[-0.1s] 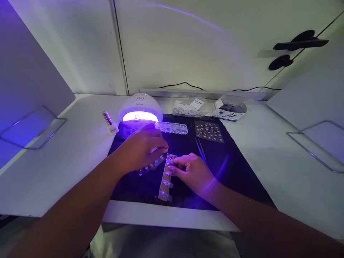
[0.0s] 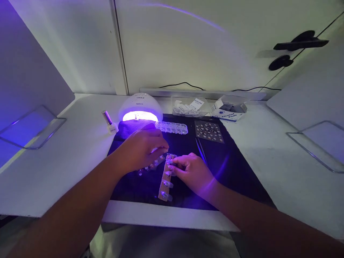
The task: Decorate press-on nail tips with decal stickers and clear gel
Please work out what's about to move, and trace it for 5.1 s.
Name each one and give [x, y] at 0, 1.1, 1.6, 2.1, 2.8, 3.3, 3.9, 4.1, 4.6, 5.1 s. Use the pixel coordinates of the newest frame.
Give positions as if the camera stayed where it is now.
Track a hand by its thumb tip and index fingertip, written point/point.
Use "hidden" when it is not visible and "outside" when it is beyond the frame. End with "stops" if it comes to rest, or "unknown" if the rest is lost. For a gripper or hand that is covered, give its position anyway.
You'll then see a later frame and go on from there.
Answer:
clear press-on nail tip: [170, 163] [170, 166] [175, 165] [190, 159] [191, 159] [192, 160] [191, 158] [189, 154] [187, 156] [186, 163]
small white alcohol wipe: hidden hidden hidden [187, 156] [186, 156] [187, 157] [182, 154] [175, 146] [178, 150] [182, 160]
left hand: [166, 146]/[166, 151] [164, 144]/[163, 150] [163, 144]/[162, 149] [187, 158]/[191, 161] [188, 158]/[189, 159] [188, 160]/[190, 161] [181, 155]/[185, 158] [175, 148]/[180, 149] [178, 152]/[182, 155] [181, 159]/[184, 161]
right hand: [169, 165]/[165, 165] [167, 166]/[165, 168] [174, 165]/[171, 167] [186, 160]/[183, 163] [186, 160]/[186, 166] [185, 160]/[186, 167] [187, 160]/[188, 164] [186, 157]/[188, 161] [182, 155]/[180, 163] [179, 159]/[179, 168]

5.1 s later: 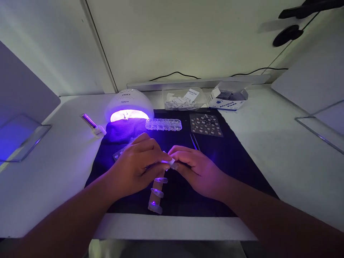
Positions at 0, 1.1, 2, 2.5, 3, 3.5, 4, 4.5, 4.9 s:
clear press-on nail tip: [174, 166] [167, 165] [161, 168] stops
small white alcohol wipe: [169, 162] [164, 164] [164, 161] [161, 166] [165, 170] [164, 168] [159, 164] [164, 180] [165, 179]
left hand: [168, 162]/[172, 163] [164, 162]/[168, 165] [161, 166]/[165, 167] [160, 168]/[163, 171] [164, 169]/[167, 171] [164, 168]/[166, 171] [158, 166]/[160, 168] [164, 180]/[164, 184] [166, 181]/[162, 188]
right hand: [168, 161]/[168, 171] [170, 163]/[167, 157] [190, 157]/[181, 150] [191, 158]/[181, 150] unknown

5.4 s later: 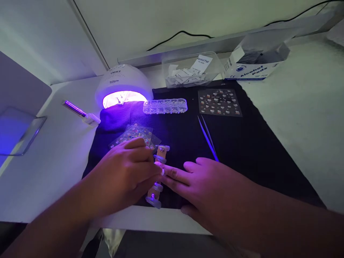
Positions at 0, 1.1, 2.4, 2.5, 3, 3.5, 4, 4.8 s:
small white alcohol wipe: [160, 168] [144, 188] [157, 186] [154, 183] [148, 197] [157, 201] [152, 199] [145, 199]
left hand: [163, 172]/[159, 178] [144, 189]/[147, 190] [159, 188]/[160, 190] [154, 184]/[157, 185] [147, 198]/[149, 198] [159, 209]/[158, 205] [151, 206]/[154, 202] [141, 198]/[146, 198]
right hand: [177, 203]/[156, 177] [187, 221]/[165, 190] [162, 219]/[152, 186] [162, 217]/[151, 185] [170, 219]/[154, 190] [161, 236]/[150, 200] [155, 231]/[147, 198] [156, 230]/[146, 197]

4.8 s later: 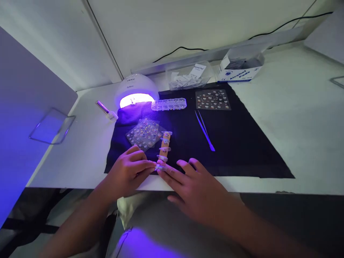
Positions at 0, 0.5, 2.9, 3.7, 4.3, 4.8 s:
clear press-on nail tip: [166, 140] [166, 140] [166, 140] [166, 140] [166, 140] [172, 142]
small white alcohol wipe: [157, 167] [140, 160] hidden hidden hidden hidden
blue tweezers: [205, 131] [205, 131] [205, 131] [205, 131] [207, 131] [230, 93]
left hand: [155, 166]/[158, 167] [137, 160]/[142, 159] [123, 133]/[117, 126] [138, 133]/[139, 119] [156, 183]/[156, 152] [162, 170]/[161, 168]
right hand: [165, 193]/[158, 171] [166, 196]/[158, 171] [212, 121]/[198, 111] [207, 123]/[196, 128] [207, 120]/[203, 129] [230, 97]/[230, 100]

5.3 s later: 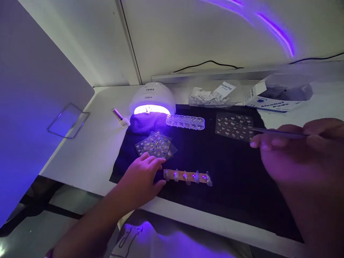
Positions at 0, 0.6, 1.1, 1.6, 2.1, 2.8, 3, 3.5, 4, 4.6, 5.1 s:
blue tweezers: [285, 134] [261, 132] [293, 140] hidden hidden [240, 175] [239, 176] [223, 177] [213, 177] [205, 177] [203, 178]
clear sheet of gold decals: [160, 146] [160, 146] [160, 136] [188, 140] [198, 151] [194, 152] [193, 152] [189, 153] [189, 154] [189, 156] [190, 157]
left hand: [158, 176]/[164, 163] [153, 156]/[156, 135] [149, 142]/[157, 125] [174, 146]/[170, 137] [190, 173]/[184, 153] [188, 176]/[192, 157] [187, 173]/[190, 156] [186, 171]/[191, 164] [185, 172]/[190, 168] [183, 174]/[189, 176] [184, 177]/[191, 180]
right hand: [292, 130]/[303, 135] [257, 132]/[255, 133] [256, 132]/[255, 134] unknown

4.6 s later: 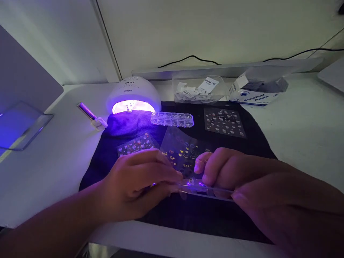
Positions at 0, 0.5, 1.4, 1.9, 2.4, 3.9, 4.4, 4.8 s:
wooden strip holding nail tips: [184, 187] [184, 187] [184, 187] [184, 187] [184, 187] [184, 187] [191, 192] [205, 204]
clear press-on nail tip: [193, 186] [193, 186] [193, 186] [193, 186] [193, 186] [193, 186] [204, 191] [220, 204]
blue tweezers: [231, 195] [228, 198] [227, 199] [227, 199] [235, 196] [256, 175] [277, 152] [286, 140]
clear sheet of gold decals: [184, 155] [186, 156] [186, 156] [185, 156] [186, 156] [166, 144] stops
left hand: [177, 183]/[186, 185] [179, 188]/[189, 192] [177, 188]/[185, 189] [178, 188]/[186, 188] [178, 190]/[184, 187] [133, 168]/[141, 151] [150, 180]/[154, 170] [134, 118]/[129, 114]
right hand: [235, 191]/[240, 217] [240, 199]/[234, 216] [234, 201]/[233, 221] [234, 186]/[233, 206] [238, 187]/[232, 200] [231, 166]/[220, 174] [246, 141]/[240, 149] [261, 128]/[255, 135]

